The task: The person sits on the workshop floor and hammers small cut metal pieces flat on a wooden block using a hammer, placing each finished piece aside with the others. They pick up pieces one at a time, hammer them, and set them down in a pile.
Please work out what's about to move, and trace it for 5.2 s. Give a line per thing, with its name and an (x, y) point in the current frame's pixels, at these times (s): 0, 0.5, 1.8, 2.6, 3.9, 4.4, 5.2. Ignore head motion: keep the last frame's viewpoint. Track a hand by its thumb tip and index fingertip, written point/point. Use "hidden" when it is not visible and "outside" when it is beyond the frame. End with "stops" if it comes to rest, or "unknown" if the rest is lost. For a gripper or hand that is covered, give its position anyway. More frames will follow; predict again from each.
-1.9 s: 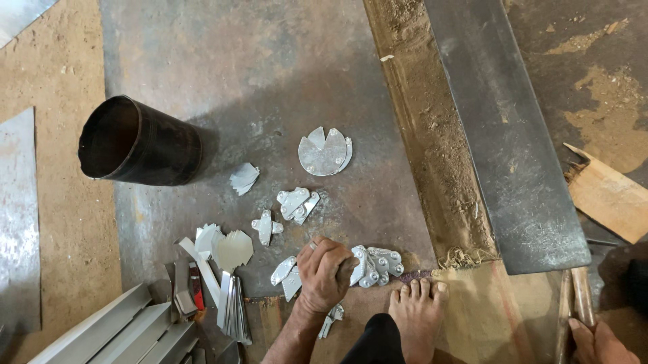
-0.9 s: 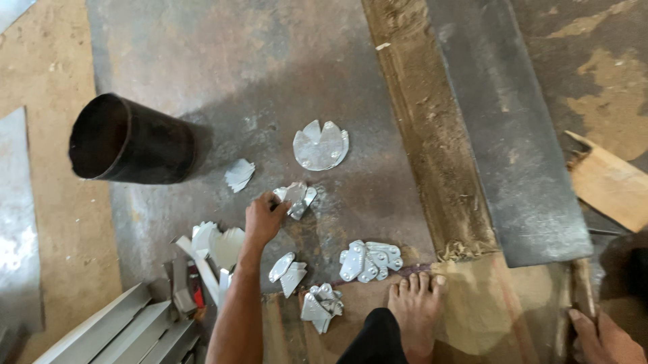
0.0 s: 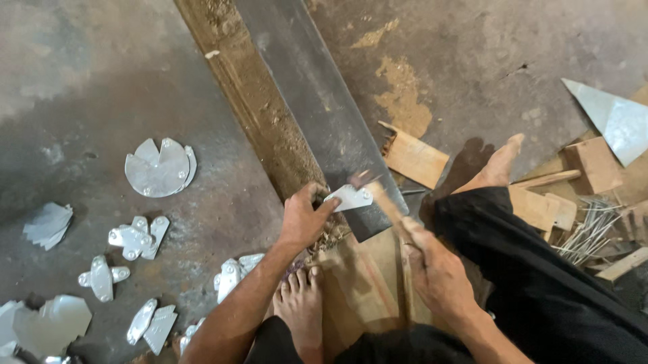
wooden-handled hammer: (390, 209) (390, 214) (441, 207) (435, 230) (448, 217) (398, 211) (382, 215)
small cut metal piece: (349, 197) (345, 198) (318, 188) (228, 279) hidden hidden hidden
small cut metal piece: (130, 239) (130, 239) (130, 239) (130, 239) (269, 208) (352, 197) (352, 197)
left hand: (338, 201)/(329, 200) (333, 208)/(332, 218) (301, 193)/(303, 187) (224, 294)/(234, 276) (248, 213)/(244, 203) (335, 198)/(326, 187) (331, 201)/(329, 207)
right hand: (408, 251)/(409, 226) (410, 253)/(409, 226) (438, 247)/(447, 225) (439, 257)/(442, 246) (455, 260)/(463, 238) (418, 253)/(423, 227) (406, 246)/(406, 218)

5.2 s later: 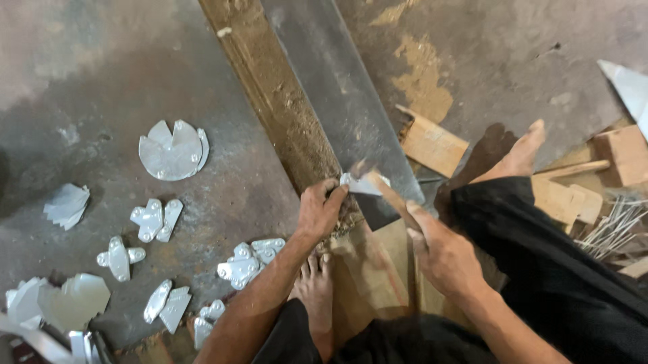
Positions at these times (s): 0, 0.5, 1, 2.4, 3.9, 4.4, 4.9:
wooden-handled hammer: (395, 202) (460, 204) (455, 212) (466, 199) (431, 192) (425, 179) (458, 222)
small cut metal piece: (364, 183) (271, 188) (232, 278) stops
small cut metal piece: (151, 219) (151, 219) (151, 219) (354, 175) (366, 173) (367, 170) (371, 181)
left hand: (343, 186)/(340, 192) (254, 206)/(260, 217) (220, 278)/(212, 281) (350, 188)/(345, 180) (336, 198)/(361, 161) (348, 227)/(374, 187) (363, 181)/(376, 155)
right hand: (419, 234)/(420, 206) (461, 245)/(473, 226) (458, 234)/(459, 224) (472, 239)/(485, 217) (448, 239)/(452, 211) (437, 223)/(443, 196) (464, 262)/(473, 240)

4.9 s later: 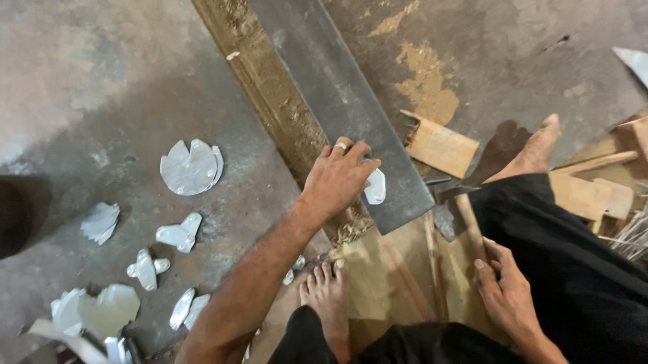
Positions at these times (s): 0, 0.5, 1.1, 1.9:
small cut metal piece: (375, 185) (362, 212) (223, 255) (223, 255)
small cut metal piece: (174, 237) (174, 237) (174, 237) (203, 211)
left hand: (367, 185)/(378, 160) (353, 214)/(341, 199) (211, 260)/(200, 251) (197, 220)/(195, 213)
right hand: (478, 263)/(486, 240) (471, 256)/(482, 237) (464, 242)/(458, 247) (469, 252)/(477, 233)

